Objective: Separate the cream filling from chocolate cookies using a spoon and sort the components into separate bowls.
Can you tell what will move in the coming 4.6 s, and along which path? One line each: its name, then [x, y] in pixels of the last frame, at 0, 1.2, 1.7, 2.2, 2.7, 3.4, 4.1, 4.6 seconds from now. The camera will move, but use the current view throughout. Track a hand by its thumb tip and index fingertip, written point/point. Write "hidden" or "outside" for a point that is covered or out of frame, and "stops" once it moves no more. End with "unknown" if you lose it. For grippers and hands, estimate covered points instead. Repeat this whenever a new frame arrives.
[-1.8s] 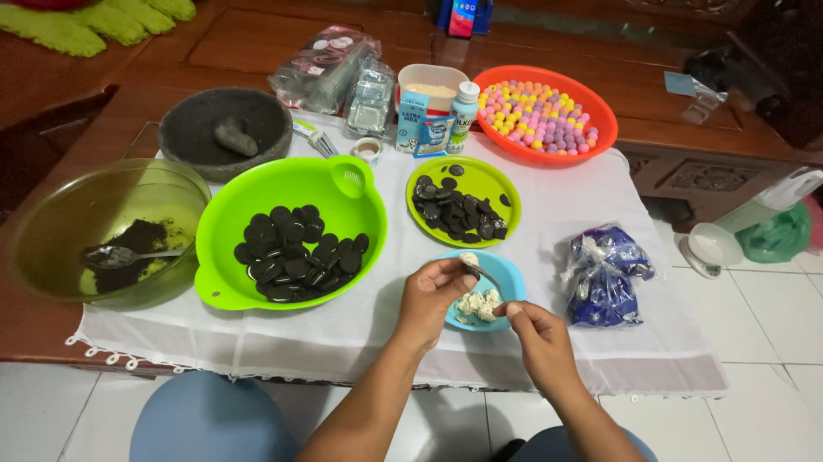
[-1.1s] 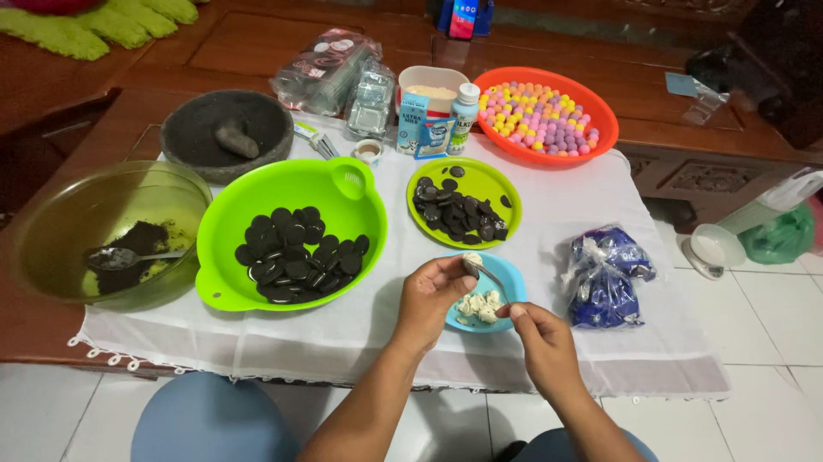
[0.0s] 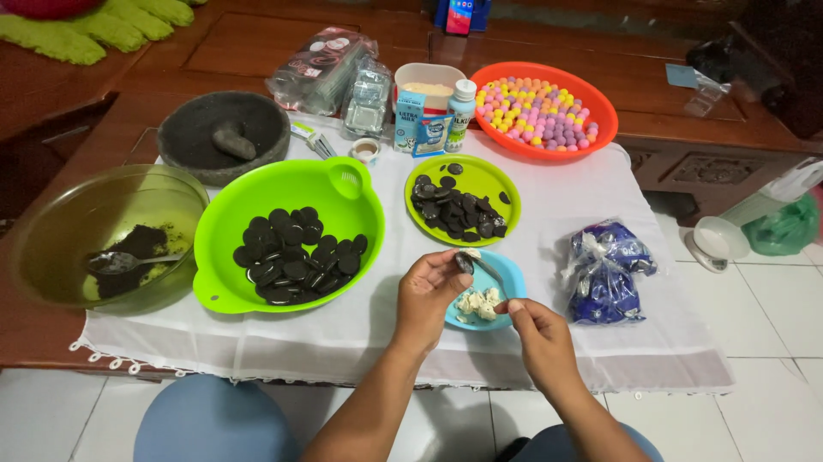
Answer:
metal spoon: [494, 275] [552, 254] [543, 254] [539, 253] [538, 255] [538, 256] [511, 264] [515, 262]
left hand: [469, 278]/[456, 254] [474, 199]/[462, 189] [323, 236]/[330, 222] [313, 224]/[317, 226] [306, 228]/[317, 222] [317, 208]/[314, 200] [499, 275]/[490, 276] [504, 285]/[499, 272]
right hand: [513, 305]/[497, 315] [562, 283]/[542, 288] [554, 284]/[534, 291] [550, 281]/[530, 290] [550, 284]/[531, 290] [549, 283]/[529, 291] [497, 302]/[501, 290] [499, 301]/[505, 290]

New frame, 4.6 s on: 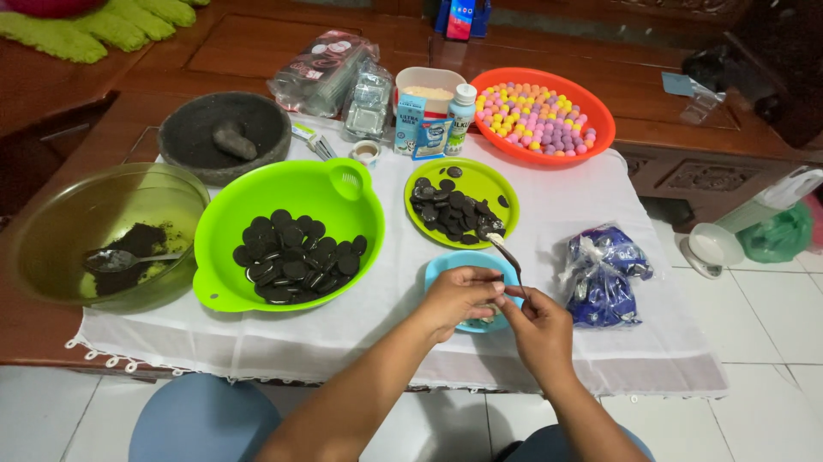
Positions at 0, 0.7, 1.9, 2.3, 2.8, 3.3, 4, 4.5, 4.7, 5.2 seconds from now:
metal spoon: [514, 264] [541, 261] [538, 260] [517, 272] [495, 280] [499, 277] [511, 271] [551, 259] [557, 258] [546, 256]
chocolate cookie half with cream: [498, 289] [512, 281] [511, 287] [480, 273] [464, 262] [476, 261] [482, 262] hidden hidden hidden
left hand: [503, 288]/[498, 274] [484, 268]/[483, 259] [506, 310]/[506, 274] [486, 285]/[476, 260] [468, 274]/[456, 253] [477, 276]/[470, 259] [488, 272]/[482, 259] [479, 215]/[483, 206] [448, 198]/[454, 206] [361, 253]/[351, 235]
right hand: [499, 303]/[505, 292] [523, 287]/[522, 287] [519, 291]/[525, 304] [528, 294]/[518, 309] [518, 305]/[506, 321] [518, 301]/[504, 317] [527, 298]/[512, 311] [561, 284]/[542, 291] [566, 282]/[547, 294] [559, 283]/[538, 296]

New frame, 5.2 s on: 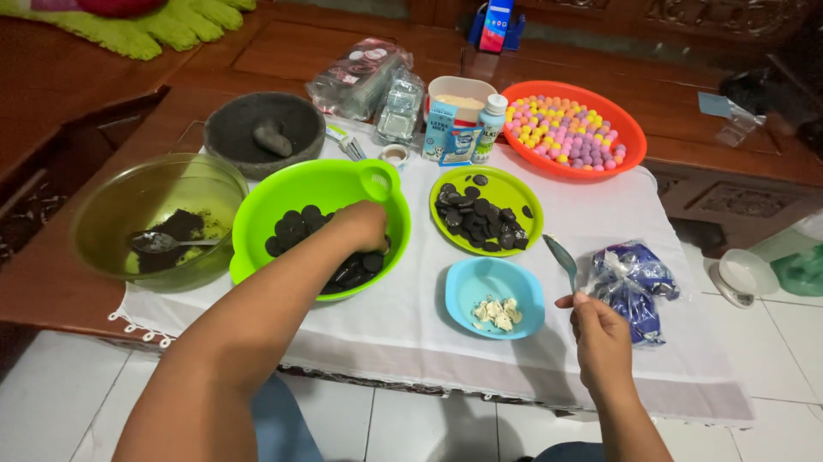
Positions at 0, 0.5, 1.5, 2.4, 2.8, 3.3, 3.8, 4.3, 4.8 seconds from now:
metal spoon: [570, 268] [552, 270] [537, 279] [557, 272] [531, 284] [548, 274] [578, 265] [562, 274] [555, 277]
chocolate cookie half with cream: hidden [461, 231] [518, 295] [530, 300] [513, 314] [522, 307] [544, 296] [530, 304] [523, 302]
plain chocolate cookie half: hidden [461, 230] [517, 292] [504, 270] [505, 269] [504, 255] [477, 198] hidden hidden
left hand: [385, 253]/[376, 235] [464, 248]/[459, 229] [525, 300]/[515, 291] [502, 277]/[502, 257] [506, 279]/[502, 264] [506, 262]/[501, 248] [485, 202]/[480, 186] [519, 326]/[521, 294] [525, 321]/[523, 289]
right hand: [581, 295]/[558, 307] [563, 298]/[541, 304] [525, 310]/[528, 303] [537, 304]/[539, 302] [525, 319]/[523, 323] [535, 314]/[531, 314] [554, 303]/[556, 302] [541, 311]/[543, 317] [548, 307]/[536, 316]

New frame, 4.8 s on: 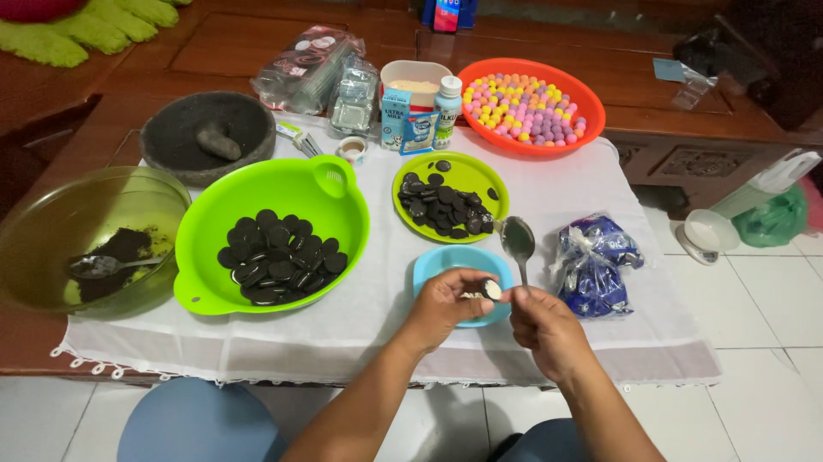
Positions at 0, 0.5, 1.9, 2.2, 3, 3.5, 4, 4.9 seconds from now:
metal spoon: [521, 259] [500, 270] [481, 277] [483, 273] [484, 273] stops
chocolate cookie half with cream: [491, 289] [486, 293] [453, 262] [460, 259] [455, 263] [448, 258] [454, 262] [461, 263]
left hand: [494, 307]/[491, 275] [487, 307]/[477, 255] [458, 275]/[444, 257] [468, 276]/[457, 262] [463, 279]/[448, 259] [455, 271]/[438, 252] [460, 277]/[445, 257] [467, 280]/[454, 262]
right hand: [516, 291]/[506, 301] [516, 294]/[499, 308] [503, 303]/[489, 315] [502, 300]/[489, 309] stops

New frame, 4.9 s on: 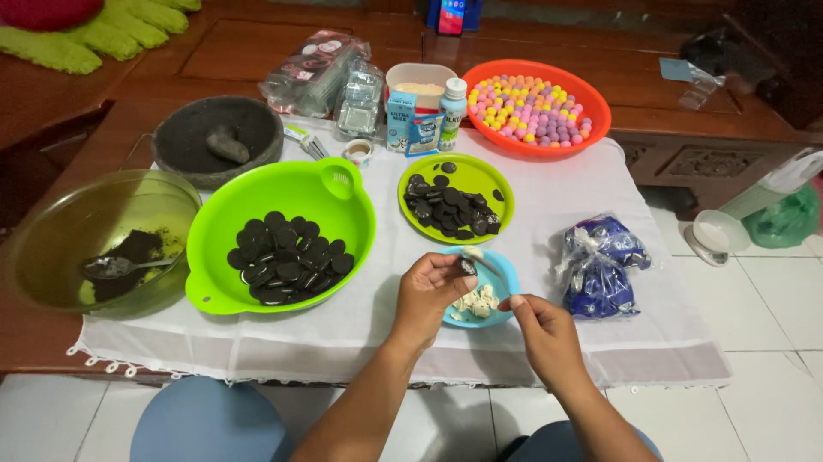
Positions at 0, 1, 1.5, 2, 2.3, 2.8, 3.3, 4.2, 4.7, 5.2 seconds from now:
metal spoon: [495, 271] [509, 264] [517, 258] [545, 248] [546, 250] [533, 251] [536, 252] [507, 265] [506, 268] [540, 253]
left hand: [473, 282]/[460, 263] [462, 287]/[458, 272] [458, 275]/[457, 267] [473, 200]/[468, 200] [429, 176]/[434, 183] [306, 248]/[309, 237] [323, 229]/[317, 212] [497, 286]/[490, 281] [499, 288]/[492, 284] [489, 283]/[494, 280]
right hand: [514, 299]/[500, 311] [526, 293]/[509, 305] [534, 285]/[518, 291] [558, 275]/[540, 279] [559, 278]/[540, 285] [550, 281]/[531, 288] [551, 280]/[533, 287] [497, 302]/[501, 294] [498, 301]/[501, 293] [525, 283]/[523, 282]

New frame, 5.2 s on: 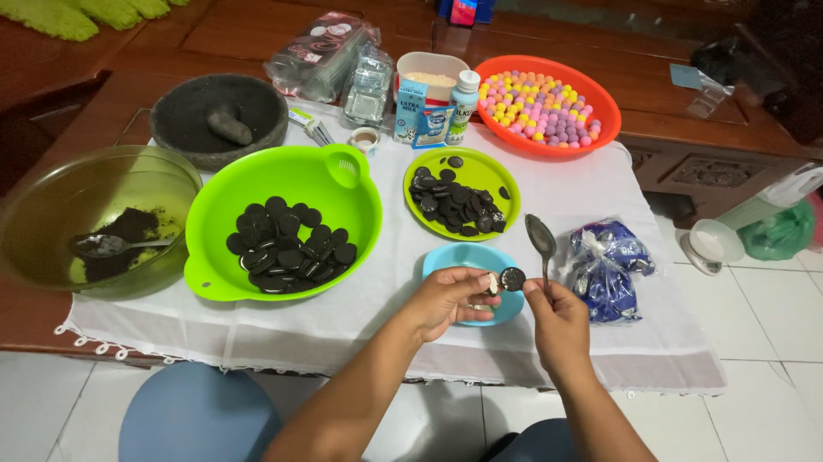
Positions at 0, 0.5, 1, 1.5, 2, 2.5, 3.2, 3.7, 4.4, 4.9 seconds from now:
metal spoon: [544, 254] [521, 263] [520, 263] [509, 260] [499, 260] [502, 259] [543, 245] [504, 268] [483, 278] [489, 276]
chocolate cookie half with cream: [491, 284] [494, 300] [492, 304] hidden hidden hidden hidden [456, 249] [451, 258] [451, 260]
plain chocolate cookie half: [512, 278] [503, 304] [502, 306] [474, 257] [475, 251] [476, 248] hidden hidden hidden hidden
left hand: [491, 281]/[496, 279] [497, 300]/[498, 291] [494, 311]/[497, 297] [476, 269]/[473, 260] [483, 274]/[478, 257] [482, 267]/[473, 251] [458, 178]/[448, 179] [458, 257]/[453, 235] [455, 270]/[446, 248] [455, 271]/[446, 249]
right hand: [527, 284]/[525, 282] [513, 299]/[511, 304] [513, 302]/[513, 306] [526, 288]/[507, 294] [518, 291]/[502, 296] [521, 288]/[503, 289] [556, 279]/[536, 277] [523, 297]/[502, 300] [507, 307]/[491, 314] [513, 306]/[496, 316]

